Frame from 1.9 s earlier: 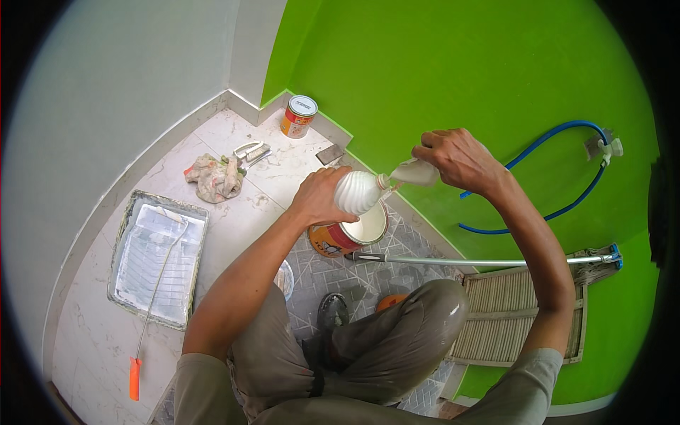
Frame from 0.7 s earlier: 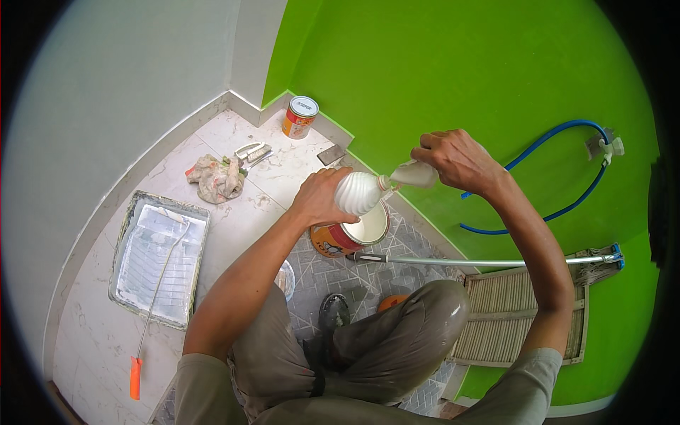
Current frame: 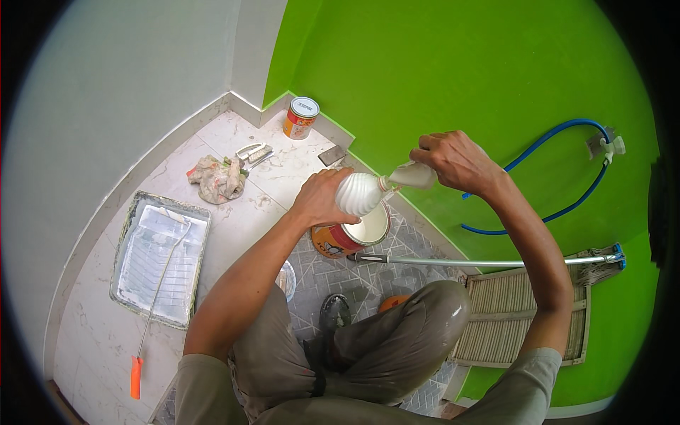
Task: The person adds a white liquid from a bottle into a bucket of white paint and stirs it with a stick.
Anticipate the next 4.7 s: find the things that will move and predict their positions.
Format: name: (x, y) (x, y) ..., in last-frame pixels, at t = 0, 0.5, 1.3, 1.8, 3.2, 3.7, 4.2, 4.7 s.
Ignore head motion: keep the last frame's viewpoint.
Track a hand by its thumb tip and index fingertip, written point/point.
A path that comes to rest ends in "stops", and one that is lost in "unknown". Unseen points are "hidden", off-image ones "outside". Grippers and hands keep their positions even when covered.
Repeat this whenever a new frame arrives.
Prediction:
white ribbed plastic bottle: (360, 194) (361, 195) (355, 187) (349, 189) (330, 184) (328, 182) stops
paint-coated plastic scoop: (413, 175) (413, 176) (407, 181) (393, 207) hidden hidden hidden hidden
left hand: (351, 217)/(349, 168) (351, 218)/(350, 169) (349, 212)/(344, 165) (345, 211)/(338, 166) (332, 206)/(330, 160) (330, 204)/(325, 158) (330, 202)/(328, 156) (327, 202)/(322, 155)
right hand: (428, 161)/(422, 156) (428, 162)/(422, 156) (428, 169)/(415, 164) (410, 199)/(401, 193) (348, 223)/(349, 224) (346, 218)/(346, 218) (354, 214)/(354, 218) (348, 217)/(348, 219)

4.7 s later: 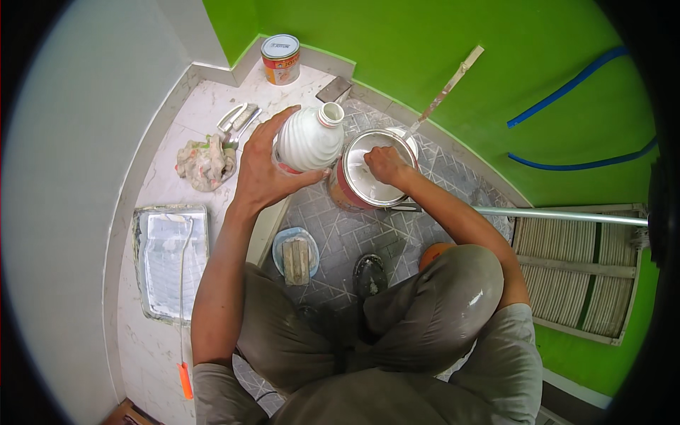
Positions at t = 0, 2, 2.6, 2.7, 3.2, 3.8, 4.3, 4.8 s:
right hand: (369, 161)/(370, 162) (367, 169)/(366, 166) (361, 172)/(357, 168) (360, 174)/(357, 169) (370, 167)/(370, 161) (368, 162)/(370, 162) stops

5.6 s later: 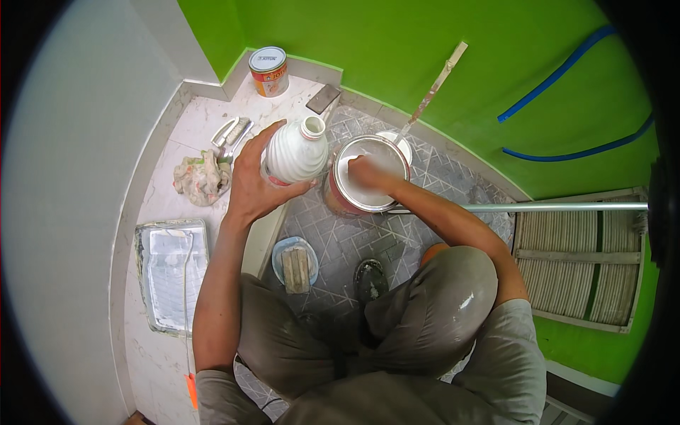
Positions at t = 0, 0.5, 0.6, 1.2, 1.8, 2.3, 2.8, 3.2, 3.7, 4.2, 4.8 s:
white ribbed plastic bottle: (295, 152) (298, 152) (299, 152) (301, 153) hidden hidden (296, 155) (310, 159) (332, 158) (349, 153) (356, 153)
paint-coated plastic scoop: hidden (353, 171) (353, 171) (361, 167) (371, 163) (356, 161) (359, 144) (392, 130) (429, 116) (440, 111) (445, 117)
right hand: (354, 172)/(353, 169) (351, 176)/(352, 172) (352, 175)/(353, 171) (366, 161)/(363, 159) (387, 158)/(384, 156) (370, 158)/(367, 159) (377, 148)/(371, 147) (411, 128)/(404, 127) (451, 107)/(450, 100) (464, 94)/(464, 92) (469, 101)/(470, 91)

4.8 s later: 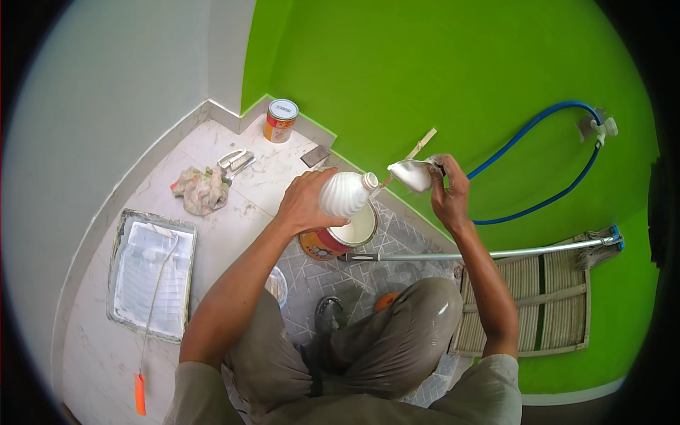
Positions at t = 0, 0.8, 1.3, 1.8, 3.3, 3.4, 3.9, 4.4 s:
right hand: (429, 165)/(430, 158) (421, 168)/(416, 158) (422, 164)/(411, 154) (423, 162)/(408, 150) (415, 154)/(399, 143) stops

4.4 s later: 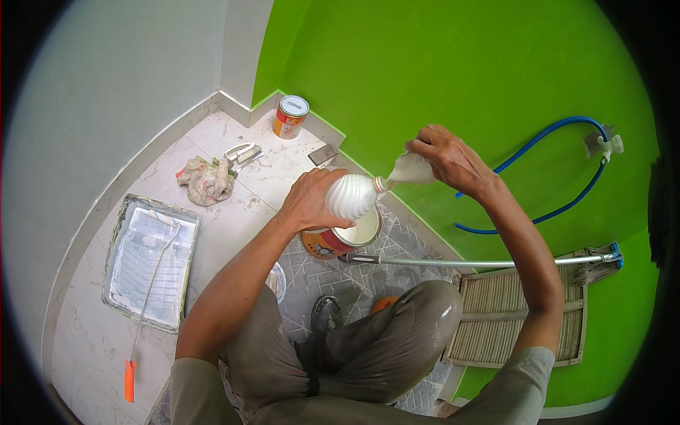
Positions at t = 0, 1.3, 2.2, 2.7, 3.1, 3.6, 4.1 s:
white ribbed plastic bottle: (353, 197) (352, 197) (352, 197) (348, 196) (340, 193) (303, 184) (299, 186)
paint-coated plastic scoop: (411, 169) (410, 170) (407, 173) (402, 180) (395, 194) (347, 218) hidden
left hand: (345, 221)/(343, 171) (345, 221)/(344, 171) (345, 221)/(344, 171) (342, 220)/(340, 170) (335, 217)/(333, 169) (306, 209)/(302, 161) (302, 210)/(296, 162)
right hand: (424, 159)/(410, 145) (423, 160)/(407, 147) (420, 163)/(405, 149) (414, 174)/(403, 160) (409, 187)/(402, 177) (352, 209)/(351, 209) (338, 219)/(338, 220)

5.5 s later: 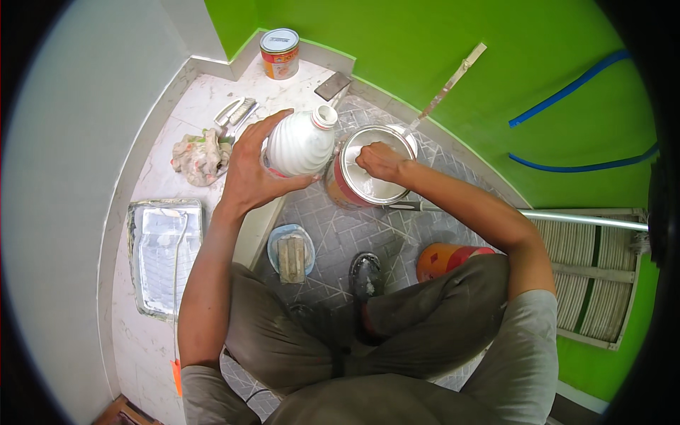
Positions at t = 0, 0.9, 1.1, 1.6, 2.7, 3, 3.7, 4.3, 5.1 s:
white ribbed plastic bottle: (300, 143) (295, 144) (295, 143) (296, 142) (307, 140) (310, 138) (329, 146) (336, 146) (295, 148)
paint-coated plastic scoop: hidden hidden hidden hidden (356, 167) (368, 155) (406, 143) (427, 130) (375, 159)
left hand: (308, 175)/(289, 112) (305, 173)/(286, 113) (305, 173)/(286, 112) (305, 174)/(287, 112) (315, 171)/(299, 109) (319, 171)/(301, 108) (333, 180)/(315, 113) (339, 180)/(323, 116) (304, 183)/(277, 116)
right hand: (362, 161)/(365, 163) (367, 177)/(362, 169) (365, 179)/(360, 171) (363, 185)/(364, 177) (366, 159)/(368, 161) (381, 149)/(383, 151) (421, 137)/(419, 129) (448, 121)/(444, 115) (389, 152)/(386, 151)

